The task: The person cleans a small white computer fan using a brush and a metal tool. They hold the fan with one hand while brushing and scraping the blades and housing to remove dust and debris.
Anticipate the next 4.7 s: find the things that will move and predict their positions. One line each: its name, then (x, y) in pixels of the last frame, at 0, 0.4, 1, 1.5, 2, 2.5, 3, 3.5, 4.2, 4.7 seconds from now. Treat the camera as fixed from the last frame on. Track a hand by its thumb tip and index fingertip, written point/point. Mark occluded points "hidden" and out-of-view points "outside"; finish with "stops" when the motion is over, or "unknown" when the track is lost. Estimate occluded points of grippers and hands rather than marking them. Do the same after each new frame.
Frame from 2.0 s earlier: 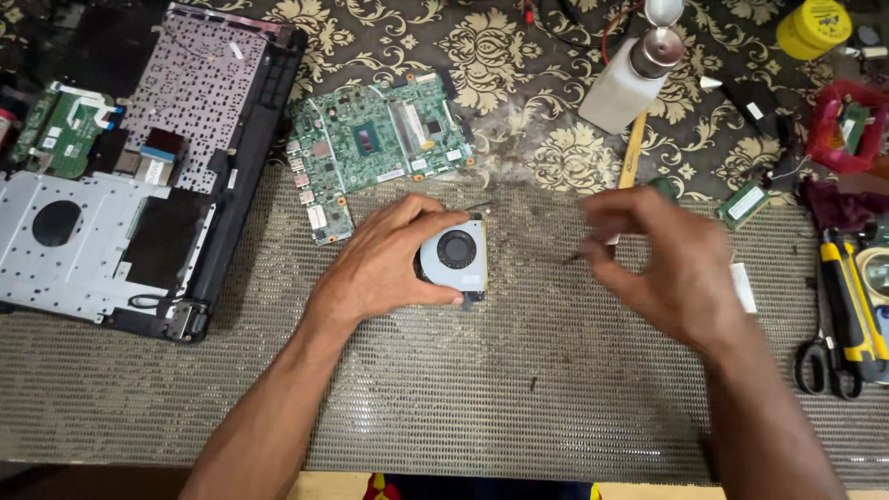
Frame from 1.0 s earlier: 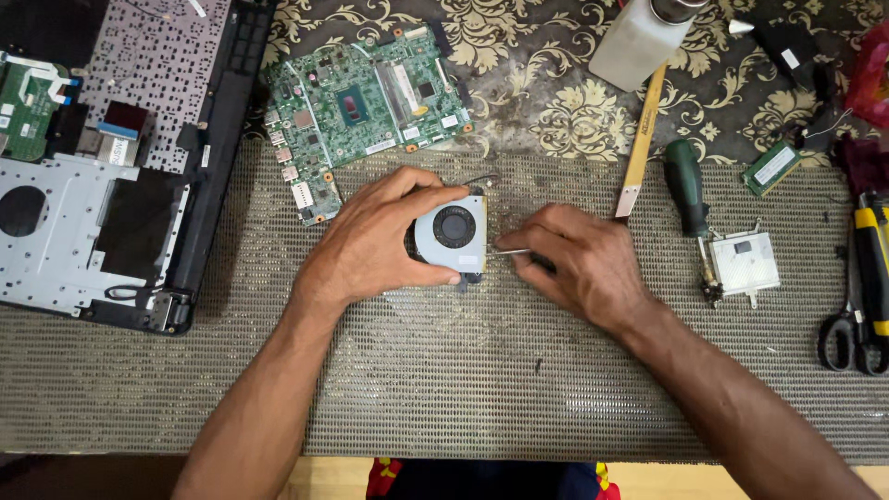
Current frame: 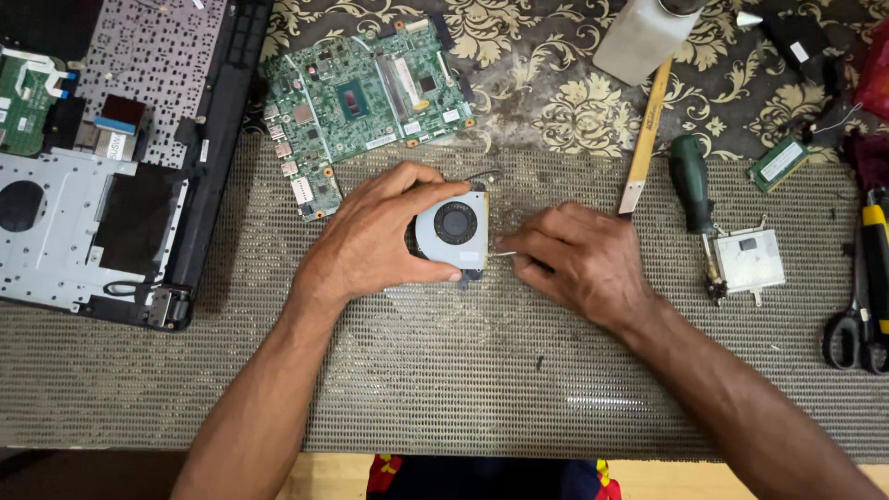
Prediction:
thin metal tool with black handle: (517, 253) (525, 259) (526, 264) (516, 276) (517, 271) (525, 275) (525, 273) (514, 272) (517, 277) (527, 263)
right hand: (513, 248)/(509, 252) (510, 263)/(506, 259) (513, 267)/(515, 263) (510, 262)/(510, 276) (514, 261)/(519, 273) (513, 265)/(513, 273) (514, 264)/(516, 274) (509, 265)/(516, 277) (509, 263)/(510, 277) (515, 261)/(511, 262)

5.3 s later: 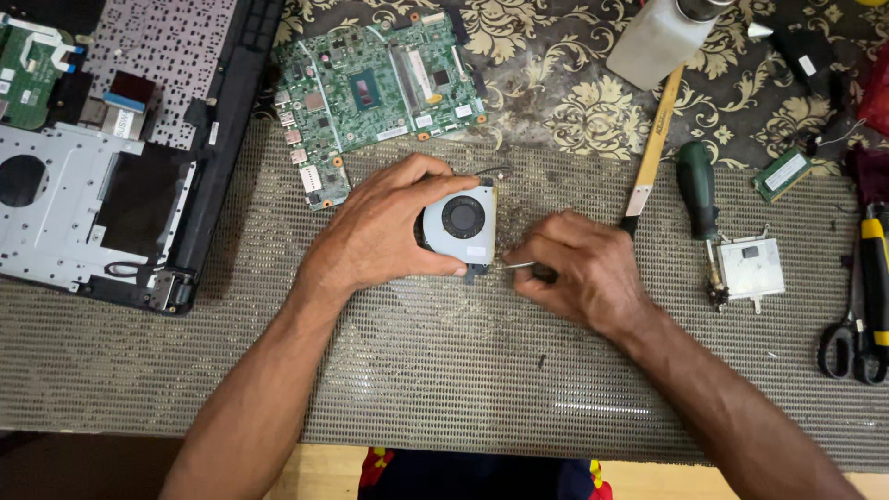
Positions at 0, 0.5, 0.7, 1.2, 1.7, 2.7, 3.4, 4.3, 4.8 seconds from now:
thin metal tool with black handle: (533, 265) (534, 265) (533, 262) (535, 263) (532, 262) (529, 270) (512, 271) (510, 249) (519, 264)
right hand: (514, 261)/(519, 268) (518, 261)/(521, 269) (520, 258)/(525, 269) (519, 260)/(524, 270) (516, 258)/(515, 264) (510, 265)/(519, 273) (506, 267)/(511, 270) (505, 253)/(512, 250) (501, 266)/(510, 265)

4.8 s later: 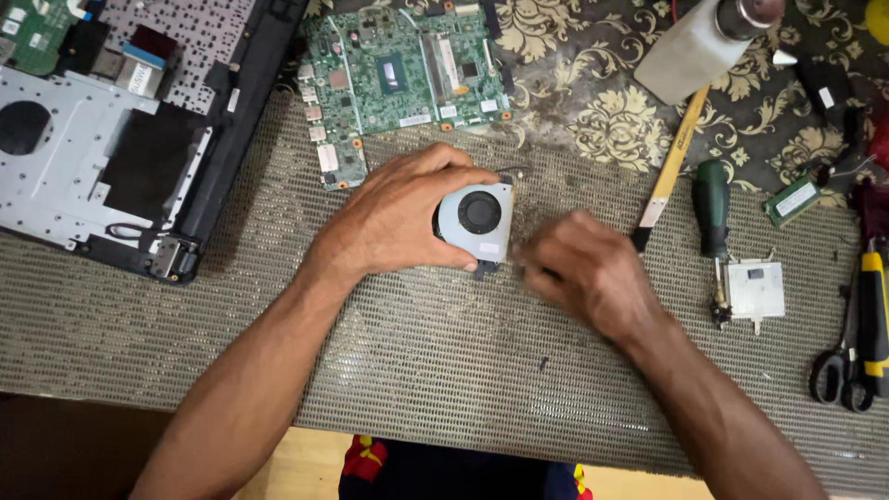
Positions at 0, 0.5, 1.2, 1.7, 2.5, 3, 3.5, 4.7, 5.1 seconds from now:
thin metal tool with black handle: (532, 265) (525, 252) (526, 249) (521, 267) (521, 268) (526, 262) (549, 258) (539, 273) (545, 221)
right hand: (514, 265)/(523, 266) (521, 247)/(529, 257) (526, 245)/(538, 256) (515, 270)/(531, 278) (517, 267)/(532, 279) (524, 269)/(537, 276) (529, 259)/(524, 253) (516, 268)/(522, 274) (523, 229)/(531, 219)

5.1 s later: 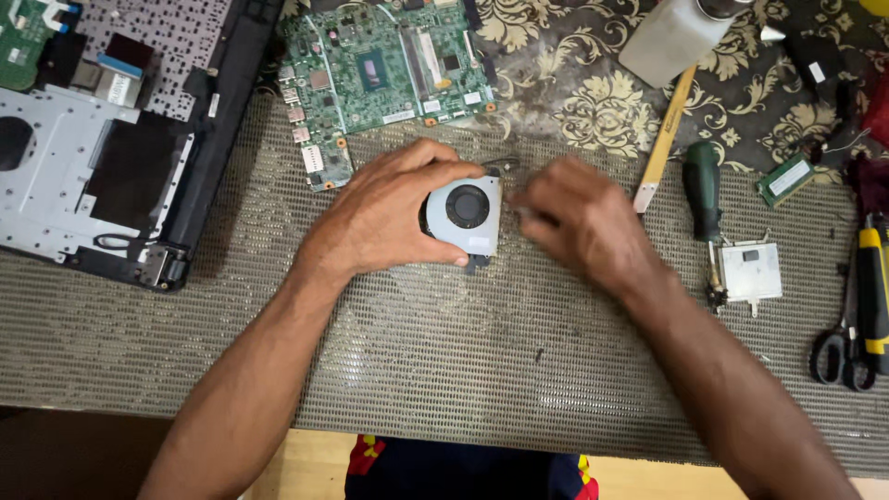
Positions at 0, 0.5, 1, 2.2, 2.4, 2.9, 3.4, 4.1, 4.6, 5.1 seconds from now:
thin metal tool with black handle: (532, 212) (532, 205) (547, 163) (529, 198) (540, 197) (543, 193) (542, 201) (542, 204) (539, 200) (539, 195)
right hand: (510, 222)/(518, 211) (508, 212)/(519, 206) (553, 175)/(542, 159) (526, 214)/(528, 219) (523, 210)/(526, 213) (525, 209)/(527, 212) (525, 211)/(525, 214) (529, 213)/(523, 216) (532, 213)/(521, 205) (526, 211)/(520, 214)

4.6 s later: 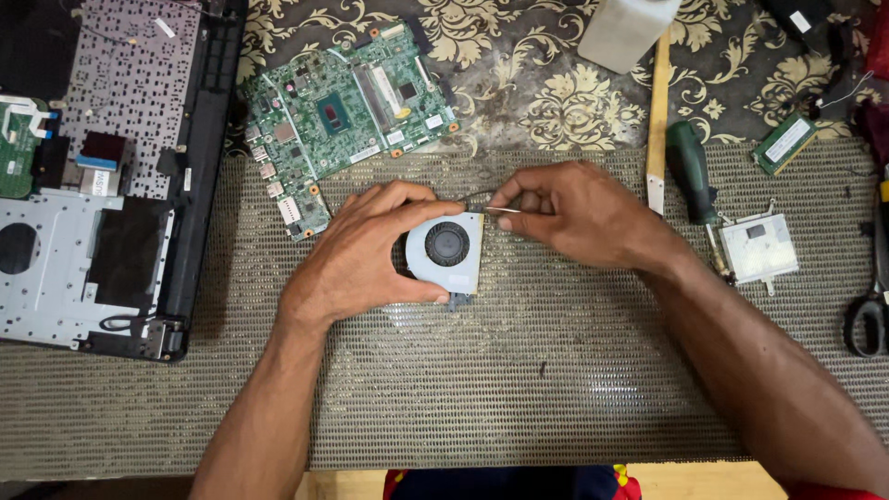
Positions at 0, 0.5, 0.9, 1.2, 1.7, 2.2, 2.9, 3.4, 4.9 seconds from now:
right hand: (508, 225)/(498, 217) (503, 223)/(499, 226) (503, 225)/(502, 228) (504, 227)/(503, 228) (503, 233)/(508, 234) (505, 222)/(505, 226) (509, 230)/(503, 235) (501, 233)/(495, 236) (504, 222)/(492, 218)

